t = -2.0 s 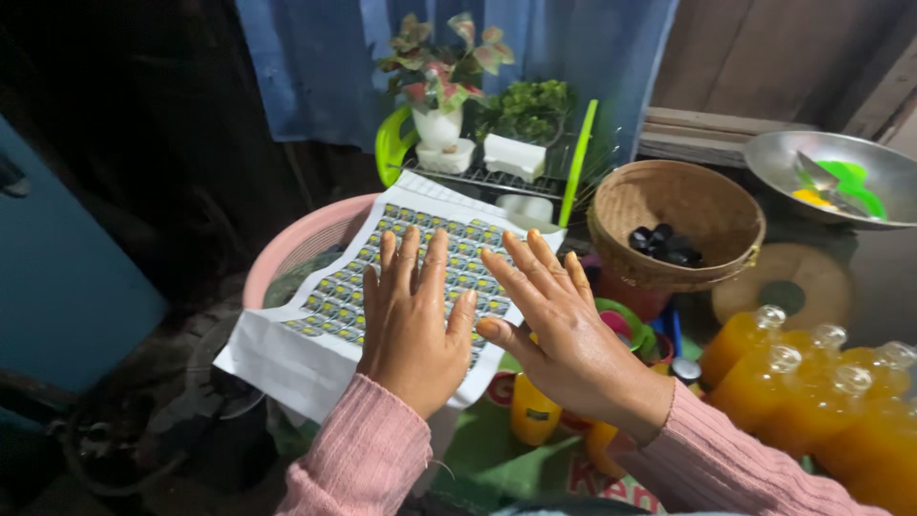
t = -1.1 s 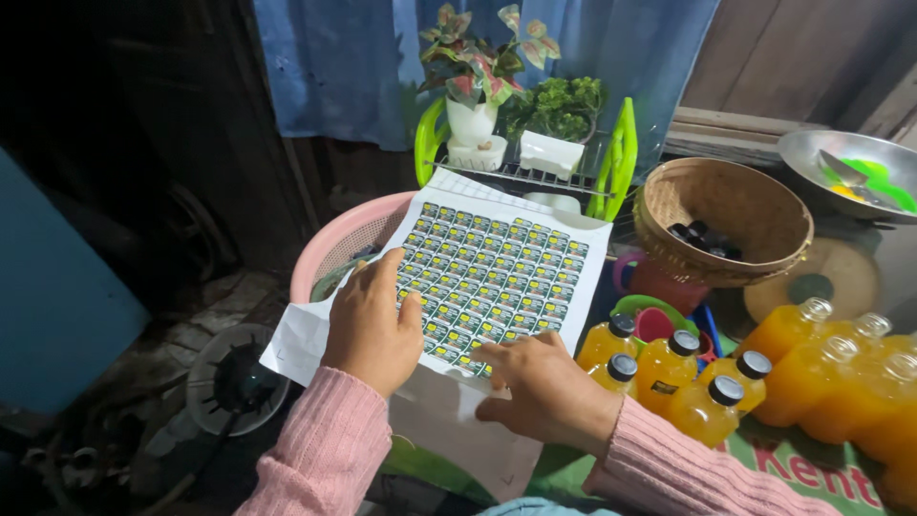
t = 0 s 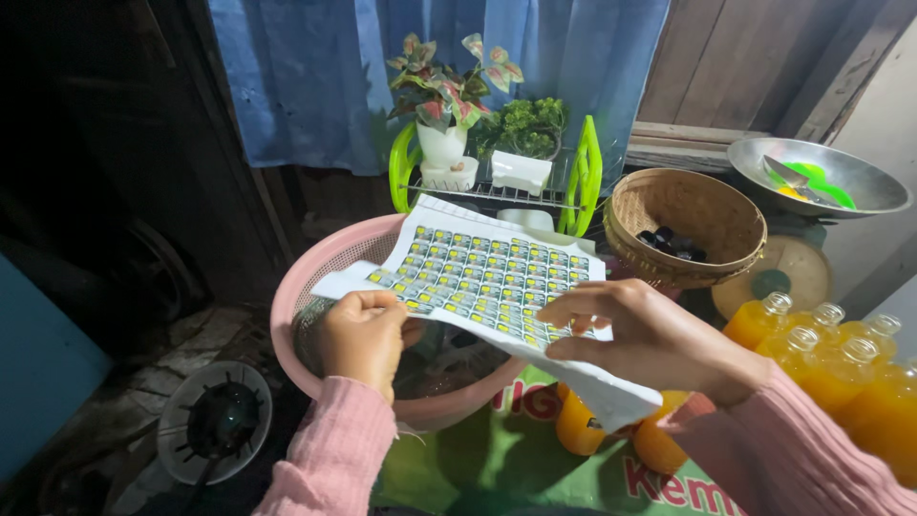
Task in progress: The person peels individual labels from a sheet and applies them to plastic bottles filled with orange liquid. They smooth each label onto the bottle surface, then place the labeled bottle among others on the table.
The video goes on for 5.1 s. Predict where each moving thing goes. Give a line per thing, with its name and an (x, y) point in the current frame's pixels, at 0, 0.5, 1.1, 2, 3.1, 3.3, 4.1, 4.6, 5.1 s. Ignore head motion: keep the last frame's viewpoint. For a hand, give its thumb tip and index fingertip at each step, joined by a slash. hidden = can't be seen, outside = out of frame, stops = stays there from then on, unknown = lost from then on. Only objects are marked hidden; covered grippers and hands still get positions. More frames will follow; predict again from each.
white sheet of printed labels: (484, 287) (498, 271) (511, 284) (509, 285) (515, 289) (515, 288) (513, 282) (490, 254) (482, 254)
left hand: (405, 305)/(401, 300) (432, 299)/(418, 280) (455, 298)/(443, 282) (445, 303)/(433, 296) (441, 299)/(426, 298) (432, 297)/(428, 296) (422, 291)/(416, 287) (432, 268)/(438, 283) (423, 293)/(445, 298)
right hand: (563, 356)/(544, 322) (467, 329)/(460, 308) (467, 313)/(458, 307) (472, 327)/(457, 309) (465, 327)/(451, 313) (464, 321)/(455, 310) (456, 354)/(453, 310) (490, 321)/(451, 277) (513, 318)/(459, 286)

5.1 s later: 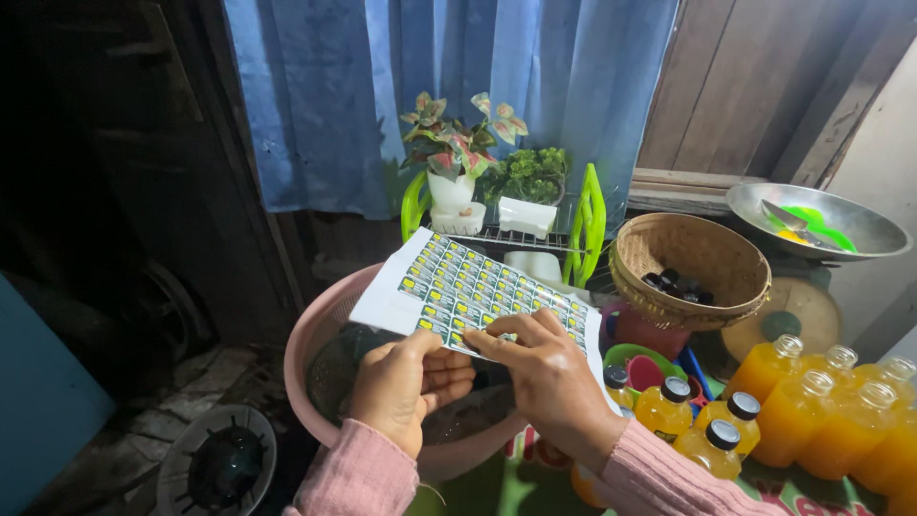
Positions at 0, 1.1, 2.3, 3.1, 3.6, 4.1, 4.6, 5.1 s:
white sheet of printed labels: (490, 301) (512, 317) (509, 323) (515, 328) (513, 338) (514, 339) (518, 338) (523, 338)
left hand: (432, 340)/(454, 345) (466, 349)/(463, 363) (458, 355)/(456, 363) (439, 360)/(435, 366) (433, 386)/(430, 369) (433, 363)/(433, 356) (440, 361)/(435, 366) (443, 363)/(437, 367)
right hand: (522, 365)/(468, 334) (485, 363)/(475, 367) (474, 360)/(467, 375) (467, 372)/(463, 355) (458, 401)/(457, 379) (456, 391)/(452, 382) stops

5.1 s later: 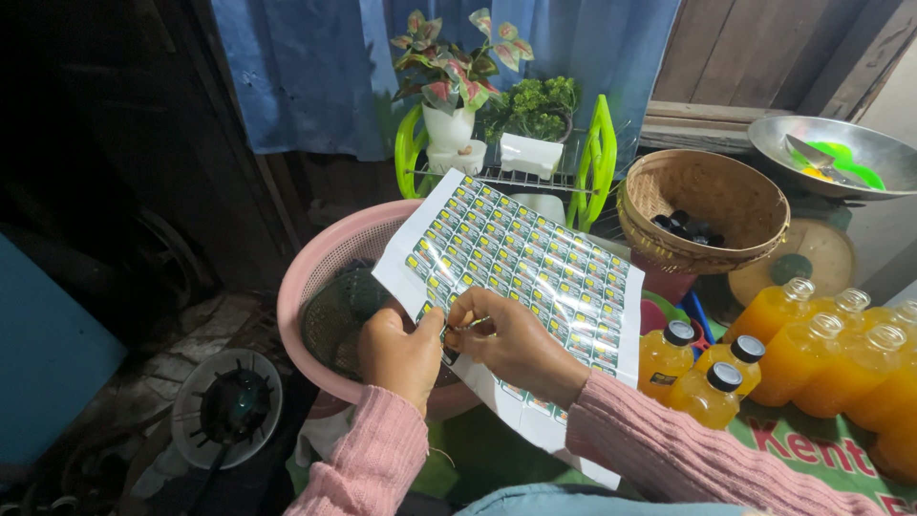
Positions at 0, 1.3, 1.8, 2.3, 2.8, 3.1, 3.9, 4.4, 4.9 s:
white sheet of printed labels: (523, 284) (520, 284) (520, 286) (519, 286) (519, 286) (522, 287) (522, 288) (510, 289) (495, 283)
left hand: (439, 310)/(433, 315) (439, 307)/(428, 320) (439, 306)/(435, 310) (438, 306)/(431, 314) (438, 304)/(434, 305) (440, 306)/(435, 315) (440, 308)/(433, 312) (422, 304)/(419, 300) (424, 287)/(422, 283)
right hand: (447, 342)/(451, 330) (447, 340)/(453, 327) (450, 341)/(453, 325) (449, 342)/(455, 325) (451, 339)/(455, 325) (457, 332)/(461, 320) (465, 332)/(457, 330) (452, 339)/(468, 318) (486, 323)/(435, 355)

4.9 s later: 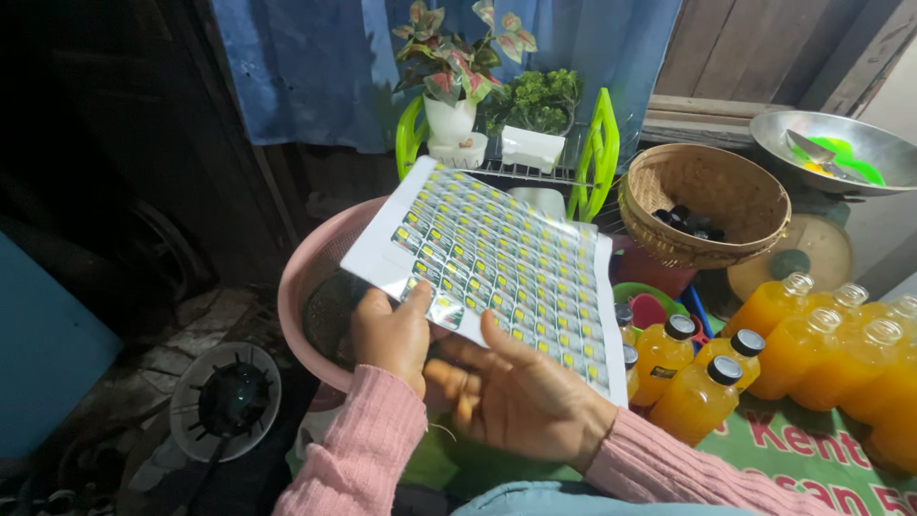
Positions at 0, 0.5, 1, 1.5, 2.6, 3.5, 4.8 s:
white sheet of printed labels: (499, 275) (507, 258) (486, 254) (499, 243) (556, 244) (550, 242) (544, 246)
small dark sticker label: (447, 311) (489, 297) (509, 308) hidden hidden hidden (509, 328)
left hand: (426, 278)/(424, 274) (462, 276)/(466, 264) (531, 347)/(530, 364) (528, 301)/(526, 298) (571, 304)/(558, 307) (563, 308)/(548, 315) (524, 286)/(521, 295)
right hand: (490, 315)/(437, 346) (527, 290)/(513, 295) (533, 298)/(523, 300) (557, 305)/(548, 306) (578, 298)/(567, 302) (572, 299)/(561, 303) (567, 306)/(562, 310)

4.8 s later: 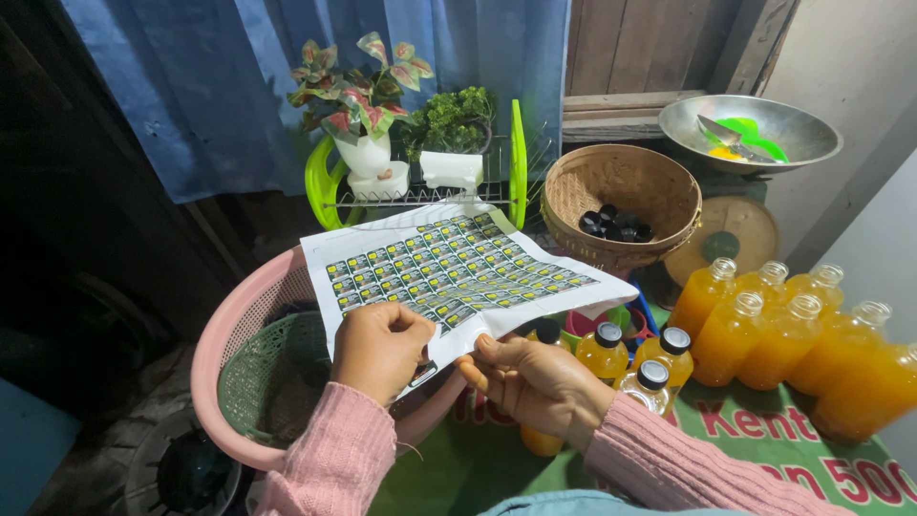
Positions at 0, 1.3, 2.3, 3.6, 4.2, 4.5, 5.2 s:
white sheet of printed labels: (444, 284) (433, 286) (433, 286) (433, 301) (418, 292) (402, 306) (358, 349)
small dark sticker label: (421, 373) hidden (509, 307) (581, 255) (569, 279) (561, 302) (526, 323)
left hand: (432, 326)/(430, 336) (477, 309)/(471, 308) (499, 296)/(494, 304) (376, 373)/(346, 370) (287, 361)/(267, 335) (246, 378)/(244, 352) (202, 386)/(195, 370)
right hand: (481, 338)/(478, 343) (512, 293)/(490, 322) (519, 310)/(518, 324) (571, 283)/(591, 258) (557, 313)/(571, 292) (545, 330)/(563, 319) (521, 348)/(528, 338)

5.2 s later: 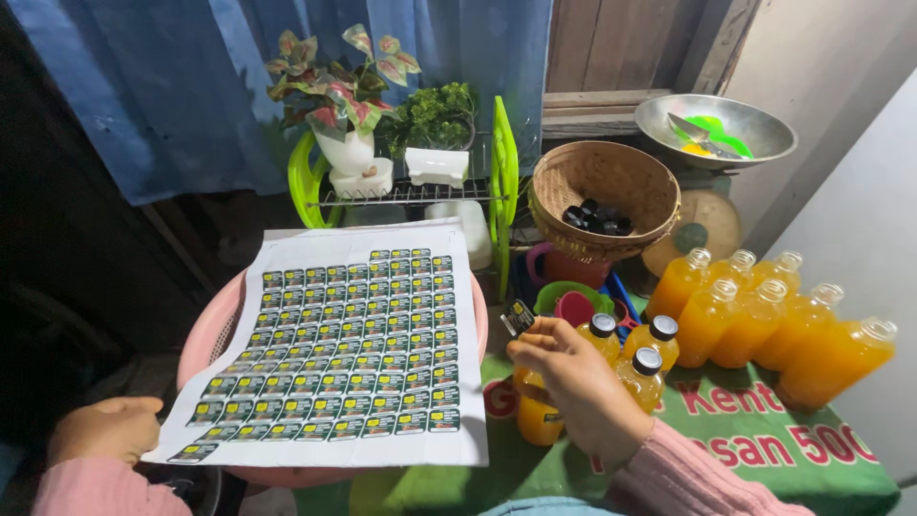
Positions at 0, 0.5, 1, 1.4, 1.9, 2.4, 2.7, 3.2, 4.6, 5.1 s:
small dark sticker label: (517, 318) (545, 311) (598, 336) (657, 317) (709, 312) (712, 314) (727, 313) (743, 314) hidden (677, 301)
black-capped bottle of orange liquid: (636, 386) (636, 386) (636, 386) (636, 386) (636, 386) (636, 386) (636, 386) (636, 386) (609, 357) (599, 374)
left hand: (179, 397)/(169, 380) (472, 294)/(468, 292) (582, 326)/(577, 332) (645, 312)/(638, 320) (692, 318)/(688, 323) (670, 328)/(656, 319) (663, 369)/(646, 340) (666, 379)/(659, 350) (617, 313)/(616, 322) (625, 326)/(651, 339)
right hand: (514, 343)/(519, 333) (559, 320)/(558, 319) (612, 342)/(602, 348) (684, 326)/(669, 329) (738, 320)/(728, 329) (731, 318)/(722, 327) (751, 320)/(737, 327) (762, 331)/(751, 333) (639, 349)/(665, 303) (649, 358)/(669, 314)

